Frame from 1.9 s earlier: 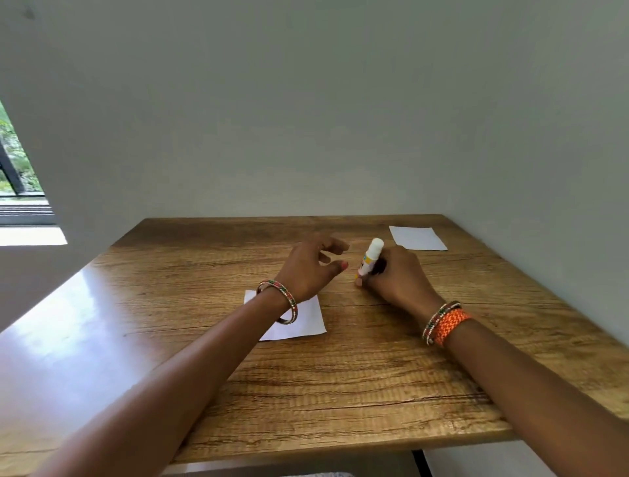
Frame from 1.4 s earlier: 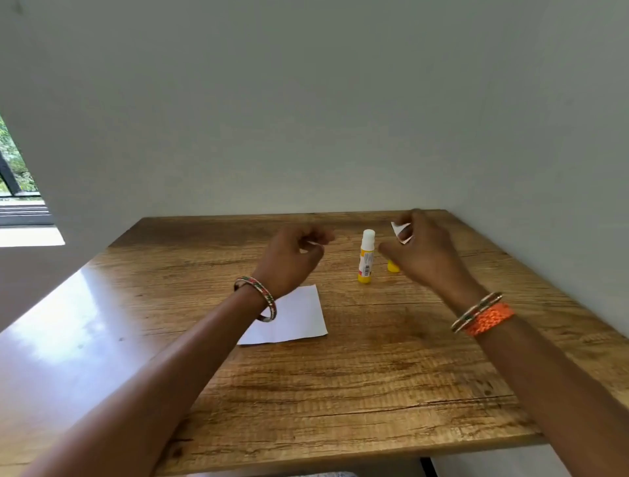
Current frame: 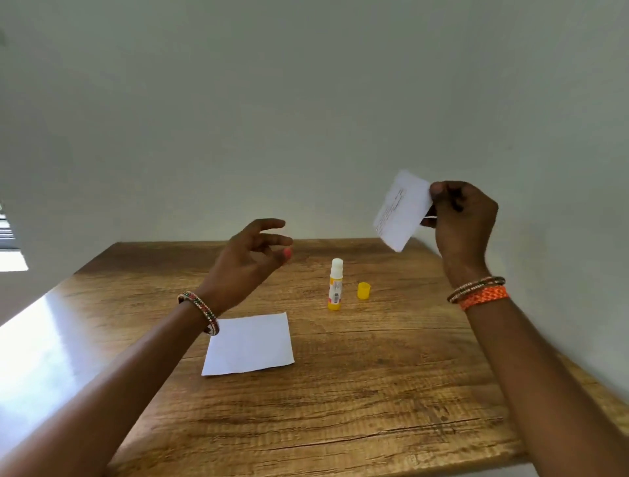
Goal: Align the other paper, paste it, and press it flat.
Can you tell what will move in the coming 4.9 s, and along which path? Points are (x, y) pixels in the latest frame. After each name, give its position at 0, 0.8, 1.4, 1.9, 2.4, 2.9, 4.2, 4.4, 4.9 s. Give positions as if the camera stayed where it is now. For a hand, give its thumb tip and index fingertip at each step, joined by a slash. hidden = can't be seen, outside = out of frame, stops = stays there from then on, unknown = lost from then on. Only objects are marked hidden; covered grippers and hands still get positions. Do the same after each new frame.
white paper with handwriting on one side: (403, 210) (213, 296) (225, 330) (227, 341) (226, 343) (240, 331) (223, 341) (222, 344) (221, 347)
left hand: (292, 251)/(289, 222) (230, 281)/(217, 290) (211, 304)/(218, 302) (218, 313)/(211, 325) (220, 307)/(217, 323) (213, 320)/(212, 307) (213, 313)/(203, 299) (213, 313)/(203, 299) (210, 305)/(207, 296)
right hand: (436, 187)/(429, 187) (276, 275)/(272, 283) (281, 310)/(286, 294) (279, 307)/(285, 324) (273, 295)/(276, 311) (275, 304)/(278, 299) (260, 310)/(267, 298) (259, 311)/(264, 302) (259, 314)/(265, 304)

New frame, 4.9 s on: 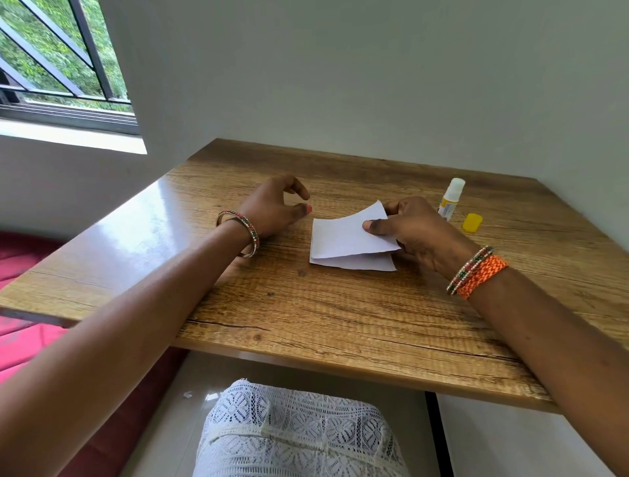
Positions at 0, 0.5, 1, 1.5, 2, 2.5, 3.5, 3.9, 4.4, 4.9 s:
white paper with handwriting on one side: (352, 235) (349, 237) (350, 241) (351, 243) (350, 243) (348, 241) (348, 219) (350, 219) (363, 220) (356, 231)
left hand: (313, 206)/(309, 197) (326, 227)/(331, 218) (327, 243)/(328, 222) (328, 245)/(326, 223) (327, 245)/(328, 217) (327, 246)/(328, 216) (321, 219)/(319, 209) (328, 215)/(322, 219) (321, 231)/(328, 215) (317, 238)/(318, 215)
right hand: (360, 224)/(364, 216) (359, 222)/(366, 210) (360, 222)/(369, 207) (369, 222)/(378, 200) (367, 221)/(375, 196) (367, 217)/(374, 188) (367, 210)/(378, 211) (370, 202)/(373, 198) (388, 204)/(386, 214) (379, 219)/(380, 232)

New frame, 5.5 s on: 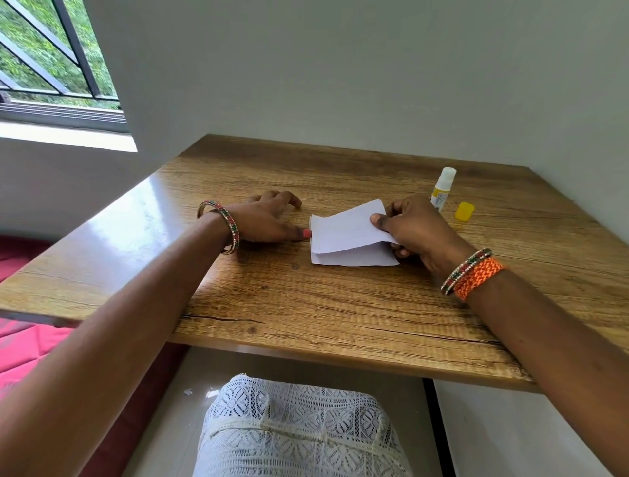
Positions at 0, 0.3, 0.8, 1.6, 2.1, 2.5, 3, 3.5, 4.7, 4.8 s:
white paper with handwriting on one side: (349, 228) (348, 232) (347, 235) (348, 241) (326, 242) (340, 240) (347, 237) (348, 239) (345, 237) (340, 237)
left hand: (311, 230)/(303, 202) (306, 231)/(305, 205) (310, 205)/(305, 194) (329, 245)/(328, 223) (327, 244)/(325, 214) (326, 245)/(325, 218) (328, 234)/(310, 210) (341, 220)/(320, 218) (331, 227)/(331, 207) (332, 228)/(332, 208)
right hand: (370, 213)/(374, 224) (371, 214)/(376, 227) (368, 213)/(373, 223) (367, 215)/(386, 192) (327, 244)/(329, 214) (345, 243)/(356, 212) (346, 241)/(384, 213) (349, 240)/(379, 207) (345, 233)/(332, 209) (341, 229)/(335, 207)

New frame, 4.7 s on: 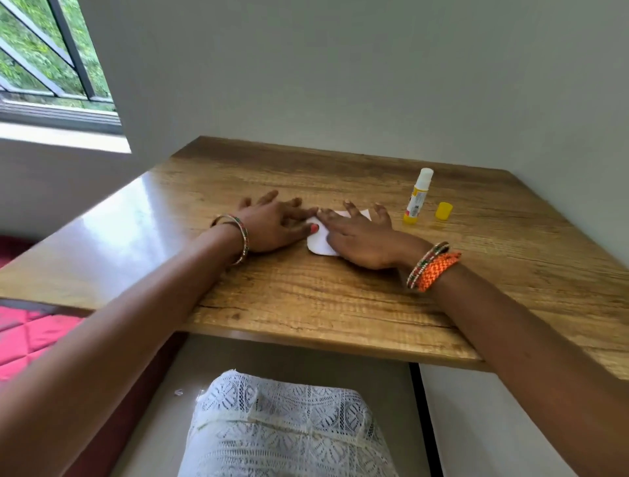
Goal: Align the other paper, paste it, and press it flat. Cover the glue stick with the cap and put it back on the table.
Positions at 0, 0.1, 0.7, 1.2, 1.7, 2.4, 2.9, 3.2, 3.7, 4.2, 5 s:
white paper with handwriting on one side: (330, 234) (326, 238) (329, 236) (325, 241) (322, 234) (333, 234) (339, 235) (342, 231) (368, 217) stops
white and yellow glue stick: (418, 196) (418, 196) (418, 196) (418, 196) (418, 196) (418, 196) (418, 196) (418, 196) (418, 196) (419, 156) (422, 140)
left hand: (316, 224)/(317, 206) (317, 226)/(318, 207) (314, 223)/(317, 206) (308, 224)/(309, 198) (307, 212)/(314, 184) (317, 221)/(315, 206) (317, 221)/(295, 206) (319, 216)/(303, 207) (416, 209)/(396, 182) (422, 162)/(432, 159) (431, 138)/(431, 146)
right hand: (330, 230)/(318, 208) (326, 227)/(321, 206) (348, 227)/(355, 208) (336, 237)/(306, 210) (331, 239)/(319, 203) (334, 244)/(347, 218) (348, 246)/(361, 219) (378, 206)/(376, 206) (439, 210)/(433, 192) (435, 168)/(406, 195) (437, 154)/(445, 162)

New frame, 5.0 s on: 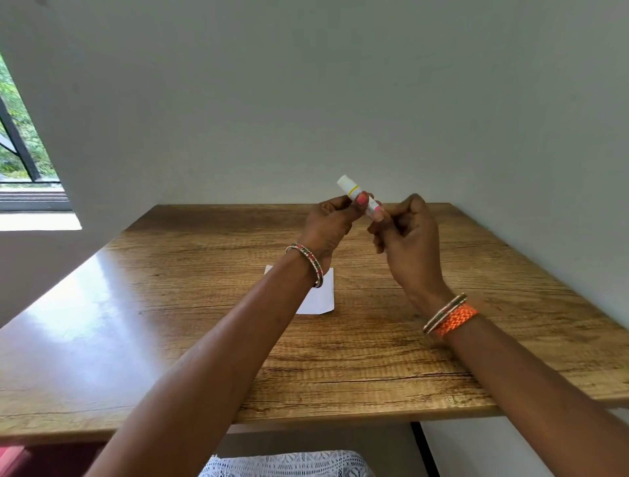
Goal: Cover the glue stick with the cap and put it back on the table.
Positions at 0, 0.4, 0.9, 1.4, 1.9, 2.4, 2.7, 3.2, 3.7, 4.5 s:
white and yellow glue stick: (361, 198) (355, 205) (346, 220) (345, 234) (354, 235) (351, 232) (355, 234) (358, 243) (352, 239) (274, 232)
yellow glue stick cap: (396, 252) (396, 252) (396, 252) (396, 252) (389, 241) (379, 232) (383, 233) (381, 235) (366, 235) (276, 217)
left hand: (369, 194)/(372, 199) (364, 201)/(364, 213) (355, 218)/(353, 226) (350, 225)/(345, 231) (358, 243)/(353, 231) (354, 239)/(353, 224) (356, 241)/(357, 227) (361, 250)/(359, 234) (360, 245)/(360, 234) (288, 237)/(279, 229)
right hand: (376, 208)/(385, 214) (370, 215)/(375, 216) (367, 221)/(360, 227) (385, 231)/(385, 215) (385, 232)/(391, 210) (365, 242)/(376, 222) (372, 242)/(372, 226) (380, 245)/(369, 227) (372, 236)/(371, 224) (305, 262)/(313, 235)

